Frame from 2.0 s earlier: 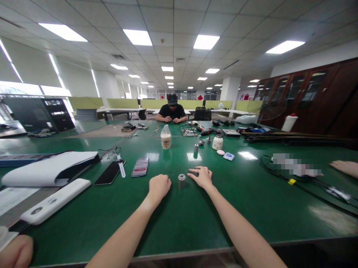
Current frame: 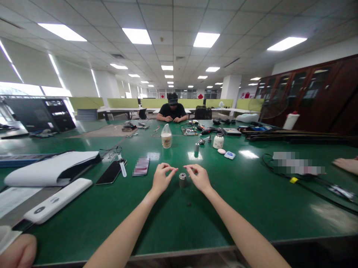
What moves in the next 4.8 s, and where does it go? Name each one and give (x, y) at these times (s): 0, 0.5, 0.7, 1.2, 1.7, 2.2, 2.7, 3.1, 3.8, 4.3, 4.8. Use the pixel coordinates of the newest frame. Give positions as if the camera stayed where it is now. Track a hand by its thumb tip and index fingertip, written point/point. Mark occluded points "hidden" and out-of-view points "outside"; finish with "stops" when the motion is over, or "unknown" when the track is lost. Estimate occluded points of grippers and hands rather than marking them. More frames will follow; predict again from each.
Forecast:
small metal washer: (189, 204) (189, 204) (193, 213) (181, 171) (181, 171) (183, 174) (184, 172) (173, 174) (183, 172) (186, 174) (182, 174)
left hand: (176, 169)/(176, 170) (173, 170)/(172, 172) (174, 170)/(173, 173) (178, 172)/(179, 174) (177, 172)/(180, 172) (183, 175)/(183, 174) (183, 172)/(183, 173) (172, 174)/(171, 175) (181, 172)/(182, 172) (183, 175)/(184, 174) (178, 173)/(180, 169)
right hand: (187, 167)/(183, 167) (202, 221)/(192, 211) (196, 219)/(193, 212) (183, 172)/(182, 171) (183, 172)/(182, 172) (195, 166)/(191, 165) (194, 169)/(190, 166) (194, 170)/(189, 167) (192, 171)/(188, 168) (188, 175)/(183, 174) (184, 175)/(181, 174)

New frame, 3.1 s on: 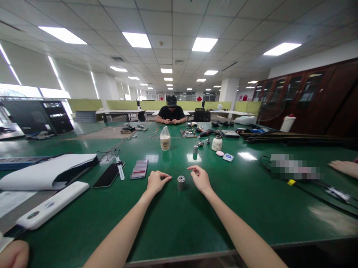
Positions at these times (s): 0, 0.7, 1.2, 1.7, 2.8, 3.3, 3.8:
small metal washer: (172, 177) (181, 175) (184, 177) (180, 177) (180, 174) (180, 175) (184, 177)
left hand: (171, 177)/(170, 178) (180, 175)/(180, 175) (181, 178)/(183, 176) (176, 175)/(178, 171) (176, 176)/(178, 174) (178, 176)/(179, 174) (183, 178)/(183, 177)
right hand: (193, 173)/(188, 170) (191, 174)/(186, 171) (187, 178)/(182, 177) (182, 177)/(180, 177) (183, 174)/(181, 174) (182, 177)/(180, 177) (188, 172)/(184, 171)

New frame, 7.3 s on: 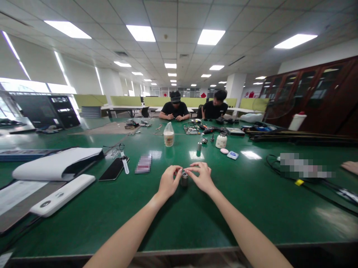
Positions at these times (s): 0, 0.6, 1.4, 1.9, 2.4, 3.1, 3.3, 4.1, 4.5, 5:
small metal washer: (185, 170) (184, 171) (180, 165) (174, 173) (185, 172) (182, 172) (186, 165) (190, 166) (182, 171) (182, 171)
left hand: (181, 170)/(182, 170) (182, 171)/(183, 171) (179, 166)/(179, 165) (173, 173)/(172, 172) (185, 173)/(185, 173) (176, 168)/(179, 167) (178, 169)/(179, 168) (175, 170)/(178, 168) (177, 170)/(179, 169) (180, 172)/(181, 171)
right hand: (186, 171)/(185, 170) (185, 173)/(184, 172) (193, 167)/(189, 166) (194, 168)/(189, 166) (193, 168)/(188, 166) (183, 173)/(182, 172) (188, 166)/(186, 166) (192, 167)/(191, 167) (184, 172)/(182, 172) (185, 173)/(182, 173)

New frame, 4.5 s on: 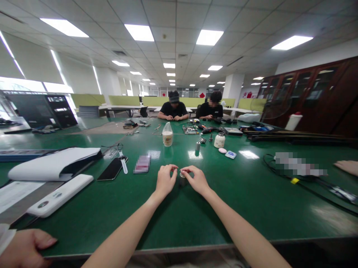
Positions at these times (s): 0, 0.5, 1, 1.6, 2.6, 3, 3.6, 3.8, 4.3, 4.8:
small metal washer: (181, 170) (181, 171) (185, 172) (173, 172) (183, 170) (183, 170) (190, 172) (189, 166) (183, 171) (185, 172)
left hand: (176, 170)/(178, 169) (179, 171)/(180, 170) (185, 174)/(184, 172) (173, 171)/(172, 171) (181, 169)/(181, 167) (178, 169)/(179, 169) (178, 168)/(179, 169) (178, 169)/(179, 169) (180, 170)/(180, 170) (184, 172)/(185, 172)
right hand: (183, 172)/(181, 171) (184, 173)/(181, 173) (192, 168)/(186, 166) (194, 169)/(189, 172) (187, 171)/(185, 169) (184, 170)/(184, 169) (191, 173)/(191, 171) (191, 167)/(190, 167) (185, 172)/(184, 171) (191, 168)/(186, 166)

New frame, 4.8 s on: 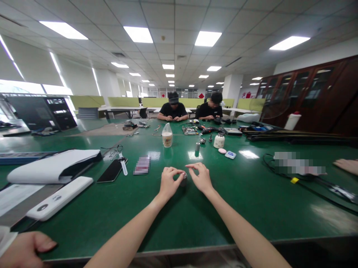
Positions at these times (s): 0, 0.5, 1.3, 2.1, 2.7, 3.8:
small metal washer: (185, 173) (175, 173) (184, 171) (181, 172) (181, 172) (187, 166)
left hand: (184, 173)/(185, 173) (174, 173)/(173, 173) (182, 173)/(183, 172) (175, 171)/(178, 169) stops
right hand: (191, 169)/(186, 166) (190, 170)/(185, 168) (189, 170)/(185, 168) (183, 173)/(182, 173) (181, 171)/(182, 173) (188, 167)/(187, 167)

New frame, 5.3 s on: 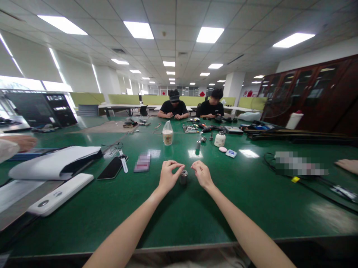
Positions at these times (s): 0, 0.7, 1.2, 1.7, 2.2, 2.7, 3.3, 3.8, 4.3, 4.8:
small metal washer: (184, 166) (183, 168) (184, 168) (183, 170) (189, 169) (189, 171) (184, 167) (183, 168) (186, 171) (175, 167)
left hand: (182, 167)/(184, 166) (182, 169)/(184, 168) (183, 170)/(185, 164) (180, 167)/(180, 164) (179, 167)/(180, 165) (180, 167)/(180, 165) (180, 168)/(181, 165) (180, 169)/(181, 166) (185, 172)/(185, 170) (174, 168)/(174, 167)
right hand: (194, 164)/(191, 171) (193, 163)/(190, 163) (194, 168)/(189, 164) (184, 171)/(184, 170) (189, 168)/(190, 169) (190, 171)/(190, 169) (186, 168)/(185, 166) (185, 172)/(183, 170) (192, 166)/(187, 164) (192, 166)/(187, 164)

